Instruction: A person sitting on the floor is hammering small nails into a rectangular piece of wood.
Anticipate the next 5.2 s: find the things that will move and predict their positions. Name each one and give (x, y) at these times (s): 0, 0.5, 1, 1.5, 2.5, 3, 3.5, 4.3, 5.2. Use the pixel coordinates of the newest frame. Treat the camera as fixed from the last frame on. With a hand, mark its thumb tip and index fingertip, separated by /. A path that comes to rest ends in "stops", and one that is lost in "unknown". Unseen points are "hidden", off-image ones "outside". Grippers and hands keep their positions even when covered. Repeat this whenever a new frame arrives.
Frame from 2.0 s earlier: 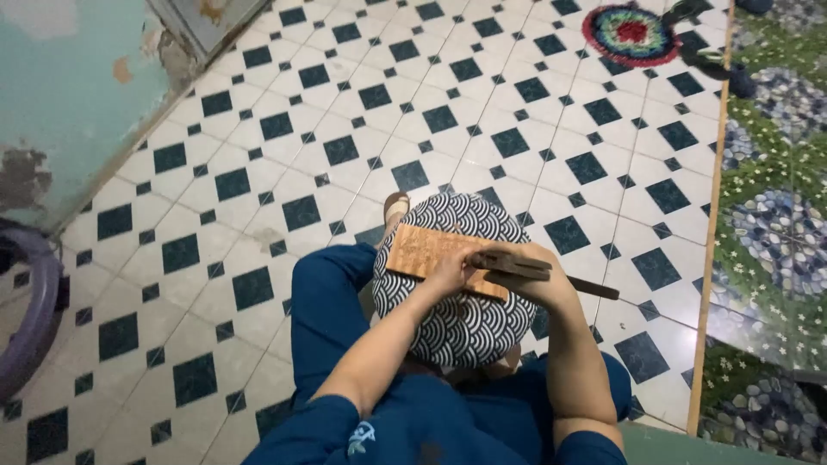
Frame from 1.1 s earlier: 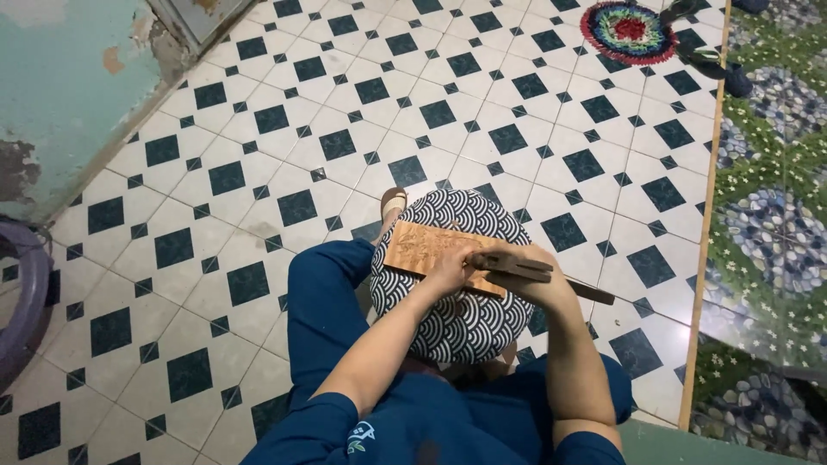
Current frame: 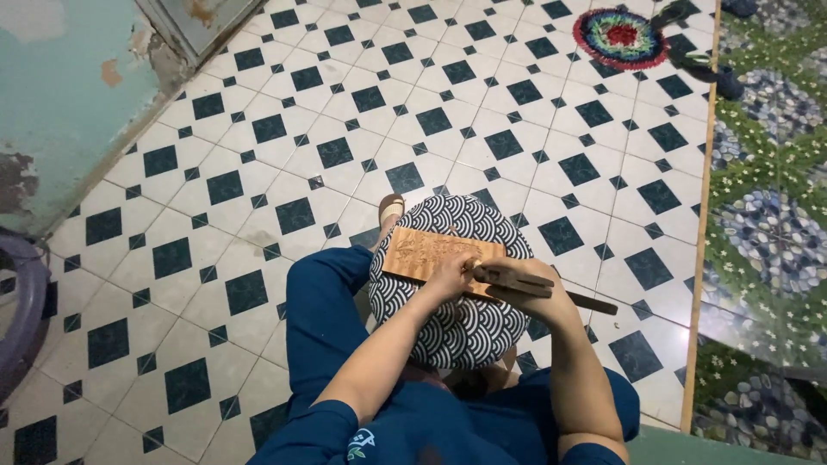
right hand: (488, 289)/(481, 267) (485, 288)/(476, 264) (484, 283)/(478, 262) (479, 286)/(474, 263) (489, 289)/(480, 264) (490, 288)/(480, 264) (485, 290)/(475, 267) (483, 282)/(480, 258) (491, 279)/(501, 261)

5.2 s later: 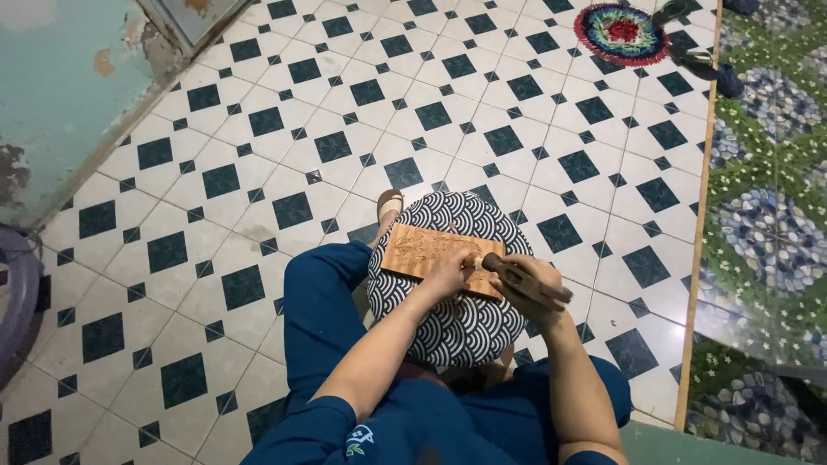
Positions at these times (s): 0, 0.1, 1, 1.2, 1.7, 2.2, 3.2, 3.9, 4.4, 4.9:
claw hammer with dark handle: (527, 282) (527, 284) (524, 273) (532, 276) (536, 276) (530, 275) (537, 271) (519, 270) stops
small wooden-handled chisel: (474, 262) (472, 262) (468, 263) (473, 261) (478, 261) (472, 255) (467, 251) (460, 250) (467, 260) (472, 262)
left hand: (472, 269)/(467, 268) (473, 271)/(468, 269) (472, 268)/(467, 269) (472, 263)/(468, 265) (475, 267)/(470, 268) (475, 262)/(467, 261) (469, 256)/(473, 246) (465, 258)/(465, 241) (471, 263)/(476, 255) (467, 268)/(472, 257)
right hand: (491, 275)/(500, 257) (491, 277)/(502, 256) (492, 268)/(493, 252) (495, 270)/(503, 250) (501, 272)/(507, 250) (490, 274)/(502, 247) (499, 260)/(511, 239) (486, 267)/(491, 253) (479, 264)/(483, 243) (485, 264)/(490, 240)

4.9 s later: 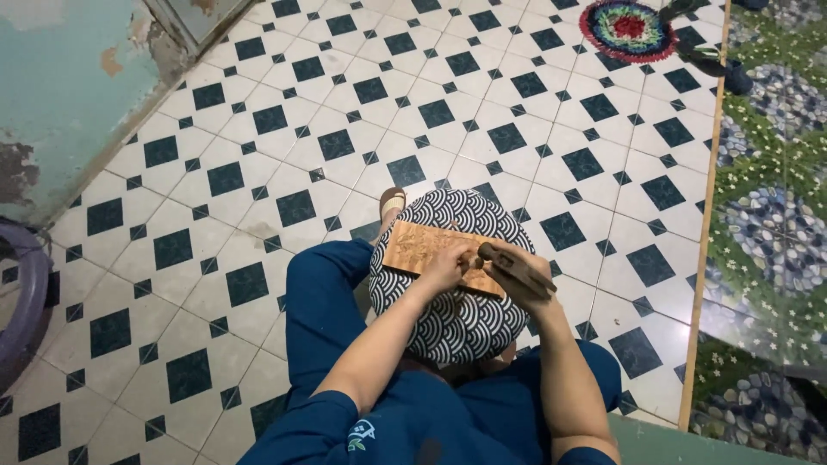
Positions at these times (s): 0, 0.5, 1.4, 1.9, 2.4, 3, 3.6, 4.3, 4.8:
claw hammer with dark handle: (518, 269) (520, 279) (517, 279) (516, 283) (518, 285) (519, 294) (536, 284) (525, 285) (547, 275)
left hand: (468, 268)/(473, 258) (468, 262)/(467, 252) (486, 274)/(477, 268) (482, 272)/(475, 268) (479, 270)/(473, 267) (478, 273)/(477, 268) (485, 280)/(485, 268) (486, 278)/(486, 270) (489, 274)/(483, 265)
right hand: (486, 264)/(492, 240) (485, 276)/(486, 251) (485, 275)/(489, 248) (485, 281)/(486, 260) (485, 286)/(485, 264) (479, 290)/(482, 261) (494, 282)/(505, 252) (492, 285)/(493, 261) (515, 263)/(522, 245)

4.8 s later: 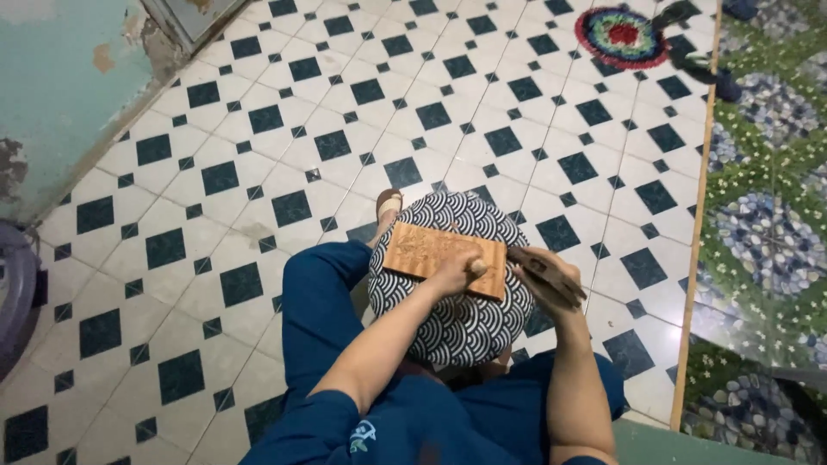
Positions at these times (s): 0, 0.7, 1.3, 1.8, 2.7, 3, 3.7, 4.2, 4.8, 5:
claw hammer with dark handle: (547, 274) (551, 276) (520, 276) (519, 278) (515, 285) (514, 286) (529, 287) (530, 284) (533, 288) (530, 292)
left hand: (488, 272)/(482, 264) (497, 282)/(494, 276) (482, 268)/(483, 265) (479, 268)/(481, 251) (470, 274)/(474, 266) (483, 285)/(486, 264) (485, 274)/(479, 262) (481, 276)/(478, 269) (482, 266)/(475, 263) (480, 261)/(468, 261)
right hand: (515, 262)/(522, 244) (516, 263)/(525, 246) (486, 279)/(490, 255) (484, 271)/(493, 249) (481, 279)/(484, 258) (479, 281)/(482, 258) (496, 281)/(506, 255) (495, 276)/(506, 258) (499, 297)/(513, 260) (488, 294)/(493, 270)

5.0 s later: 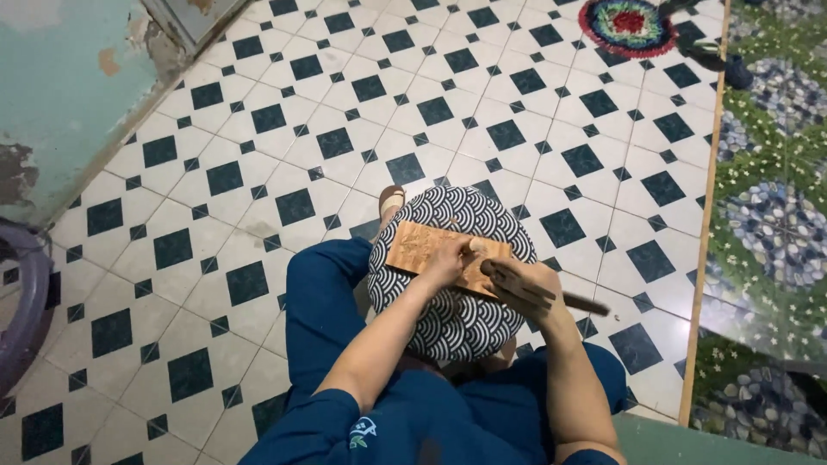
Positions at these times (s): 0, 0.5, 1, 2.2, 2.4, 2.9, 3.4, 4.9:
claw hammer with dark handle: (530, 285) (531, 276) (527, 276) (529, 270) (529, 268) (524, 268) (526, 267) (532, 271)
right hand: (488, 287)/(492, 264) (497, 279)/(507, 251) (491, 272)/(496, 249) (500, 267)/(513, 234) (496, 269)/(511, 241) (494, 261)/(505, 246) (494, 264)/(504, 250) (498, 263)/(509, 244)

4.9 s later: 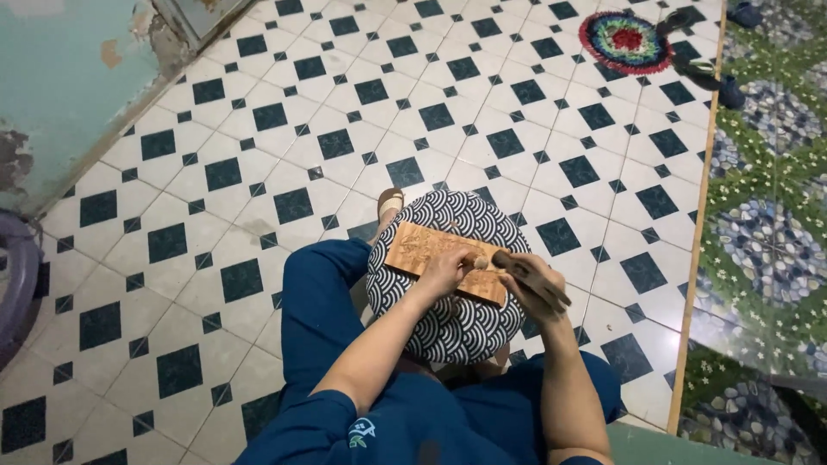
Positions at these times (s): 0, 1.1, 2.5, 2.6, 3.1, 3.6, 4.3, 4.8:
claw hammer with dark handle: (531, 278) (533, 275) (529, 288) (537, 291) (533, 294) (529, 281) (541, 295) (533, 290)
small wooden-handled chisel: (477, 264) (469, 257) (476, 253) (476, 260) (442, 240) (474, 262) (436, 234) (474, 256)
left hand: (475, 269)/(472, 261) (477, 260)/(480, 247) (478, 266)/(472, 261) (477, 272)/(470, 268) (462, 247)/(456, 247) (485, 271)/(479, 266) (452, 243)/(451, 242) (478, 271)/(470, 265)
right hand: (498, 269)/(509, 251) (492, 267)/(506, 248) (487, 283)/(493, 263) (502, 284)/(504, 261) (486, 292)/(497, 268) (493, 279)/(499, 255) (494, 289)/(504, 272) (499, 278)/(506, 263)

